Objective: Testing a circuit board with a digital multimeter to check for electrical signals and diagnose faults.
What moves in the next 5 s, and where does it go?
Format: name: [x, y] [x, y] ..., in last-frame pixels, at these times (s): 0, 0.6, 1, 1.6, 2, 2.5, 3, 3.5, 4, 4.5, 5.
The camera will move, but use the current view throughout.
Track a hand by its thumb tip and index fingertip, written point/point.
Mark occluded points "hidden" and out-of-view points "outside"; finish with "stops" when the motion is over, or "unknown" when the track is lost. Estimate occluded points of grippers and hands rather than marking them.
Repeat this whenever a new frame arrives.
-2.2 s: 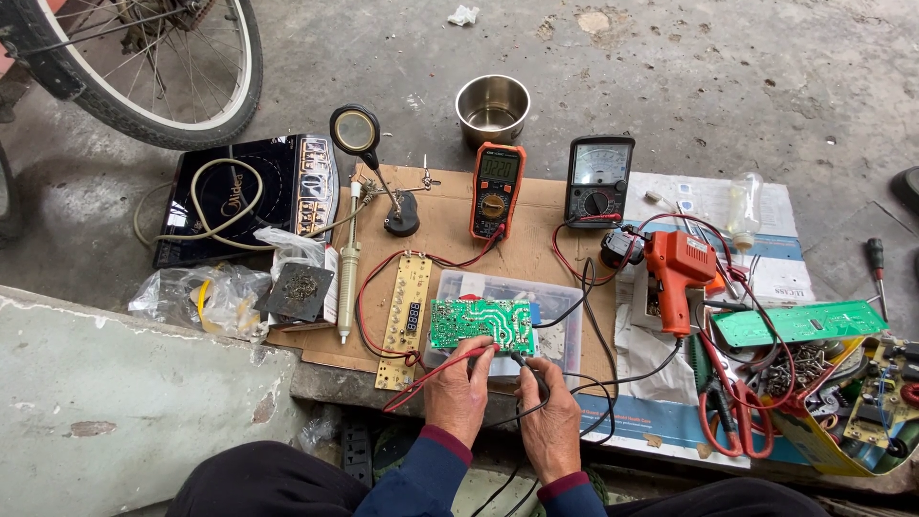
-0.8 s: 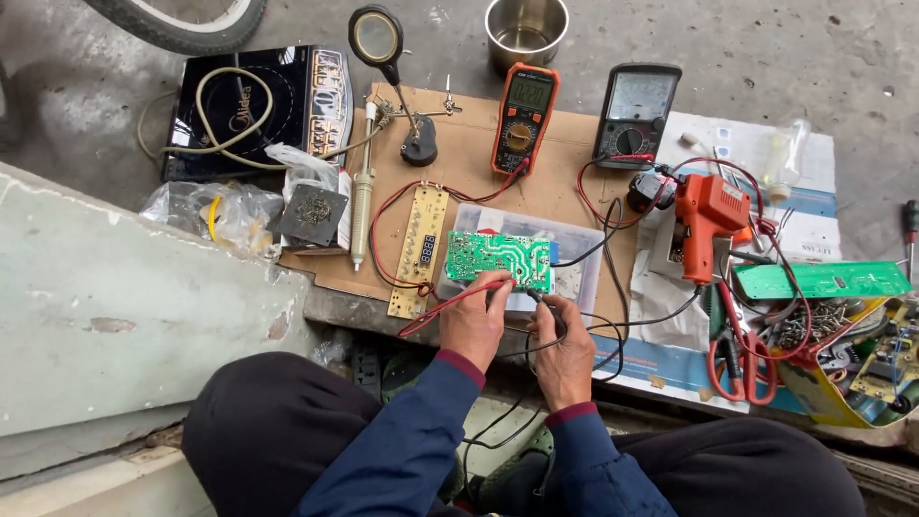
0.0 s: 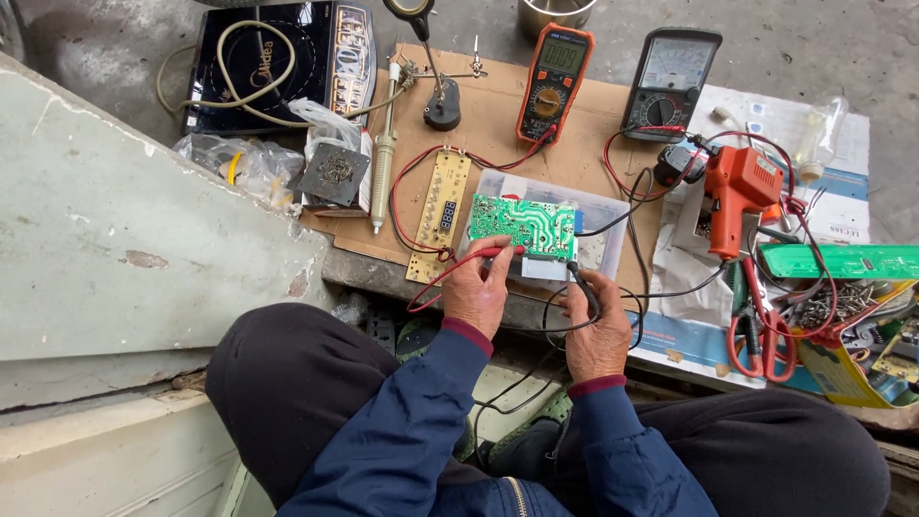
red multimeter probe: [490, 253] [493, 255] [492, 254] [496, 255] [497, 257] [497, 258] [507, 283] [495, 299] [511, 278] [498, 256] [499, 256]
black multimeter probe: [583, 284] [582, 282] [584, 279] [581, 278] [573, 279] [569, 277] [549, 280] [529, 293] [571, 284] [585, 275] [584, 276]
left hand: [513, 251]/[511, 243] [511, 254]/[511, 247] [510, 254]/[511, 247] [513, 256]/[514, 249] [514, 256]/[515, 249] [516, 257]/[516, 250] [533, 273]/[539, 270] [518, 288]/[525, 278] [500, 268]/[512, 262] [514, 254]/[509, 245] [515, 256]/[512, 246]
right hand: [573, 285]/[580, 273] [571, 283]/[580, 270] [574, 283]/[587, 271] [576, 280]/[580, 272] [570, 281]/[572, 272] [567, 280]/[569, 271] [539, 288]/[545, 266] [532, 312]/[523, 282] [562, 289]/[566, 269] [584, 274]/[584, 269] [580, 273]/[580, 269]

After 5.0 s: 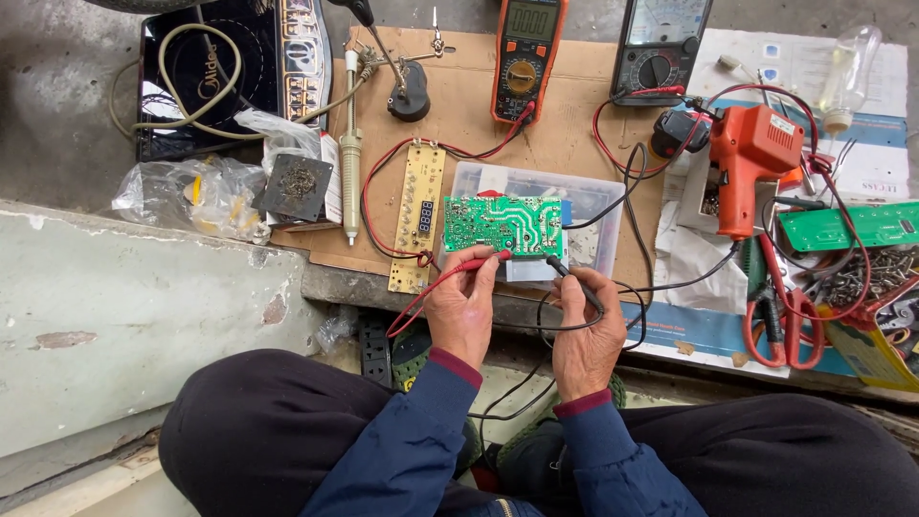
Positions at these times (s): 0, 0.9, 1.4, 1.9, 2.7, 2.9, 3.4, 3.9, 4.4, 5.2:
left hand: [496, 262]/[492, 250] [498, 261]/[496, 252] [499, 261]/[496, 251] [501, 261]/[502, 253] [503, 260]/[504, 254] [504, 261]/[505, 254] [504, 261]/[505, 255] [505, 264]/[505, 255] [511, 273]/[513, 259] [513, 272]/[513, 259]

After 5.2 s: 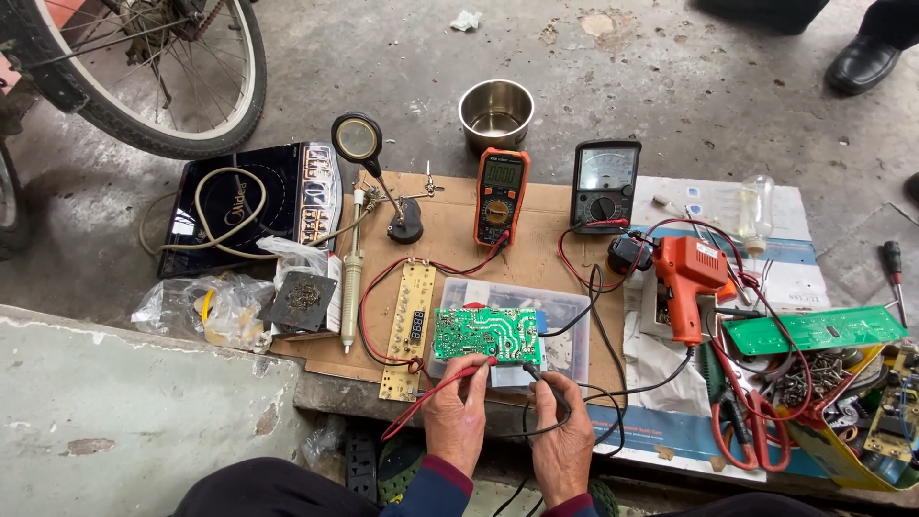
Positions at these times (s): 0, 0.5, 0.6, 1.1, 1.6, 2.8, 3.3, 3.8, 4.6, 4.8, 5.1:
red multimeter probe: [468, 371] [427, 377] [405, 372] [413, 385] [422, 398] [424, 402] [431, 388] [447, 403] [458, 365] stops
black multimeter probe: [547, 385] [455, 347] [428, 342] [370, 356] [376, 364] [391, 366] [433, 346] [532, 401] [554, 377] [547, 376] [542, 374]
left hand: [487, 374]/[486, 362] [452, 365]/[461, 357] [423, 355]/[437, 350] [371, 369]/[381, 358] [377, 381]/[388, 377] [391, 381]/[401, 379] [441, 368]/[448, 374] [456, 405]/[459, 379] [475, 363]/[471, 353] stops
right hand: [541, 390]/[540, 378] [457, 413]/[450, 342] [446, 396]/[423, 329] [463, 233]/[459, 244] [492, 211]/[483, 220] [497, 216]/[488, 224] [442, 364]/[415, 326] [511, 414]/[522, 375] [550, 374]/[546, 364] [542, 374]/[540, 364] [541, 372]/[536, 363]

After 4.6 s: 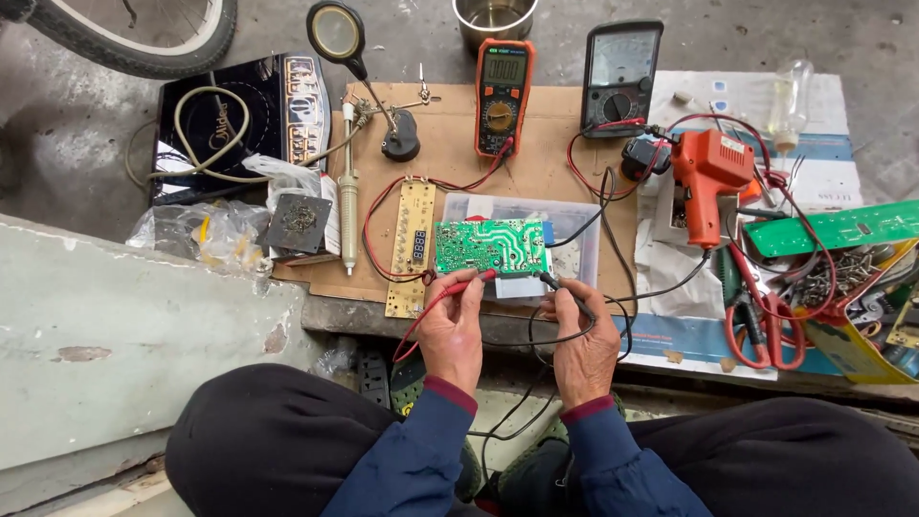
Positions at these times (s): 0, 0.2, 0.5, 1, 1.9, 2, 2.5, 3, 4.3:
black multimeter probe: [567, 294] [560, 294] [555, 293] stops
right hand: [563, 291]/[559, 282] [554, 292]/[553, 283] [554, 290]/[549, 282] [548, 289]/[544, 281] [544, 286]/[540, 280] [544, 286]/[539, 280] [544, 287]/[540, 285] [546, 292]/[540, 282] [545, 296]/[541, 285]

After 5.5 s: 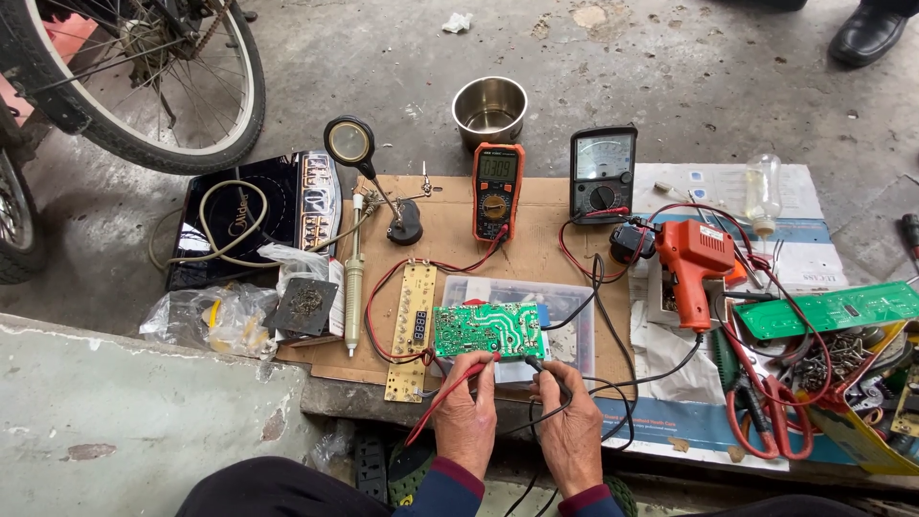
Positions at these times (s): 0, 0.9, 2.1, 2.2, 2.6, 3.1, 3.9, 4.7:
red multimeter probe: [475, 368] [477, 367] [475, 363] [476, 364] [475, 362] [472, 366] [436, 394] [347, 414]
black multimeter probe: [549, 373] [549, 374] [548, 369] [547, 369] [548, 369] [544, 371] [482, 422] [327, 437]
left hand: [493, 371]/[491, 360] [492, 372]/[493, 360] [493, 367]/[493, 355] [493, 366]/[492, 354] [492, 359]/[492, 353] [490, 361]/[491, 357] [455, 372]/[493, 377] [301, 423]/[329, 410]
right hand: [546, 380]/[541, 368] [544, 380]/[541, 369] [545, 375]/[541, 362] [544, 375]/[540, 362] [543, 369]/[540, 362] [540, 371]/[538, 366] [488, 442]/[465, 398] [405, 458]/[382, 458]

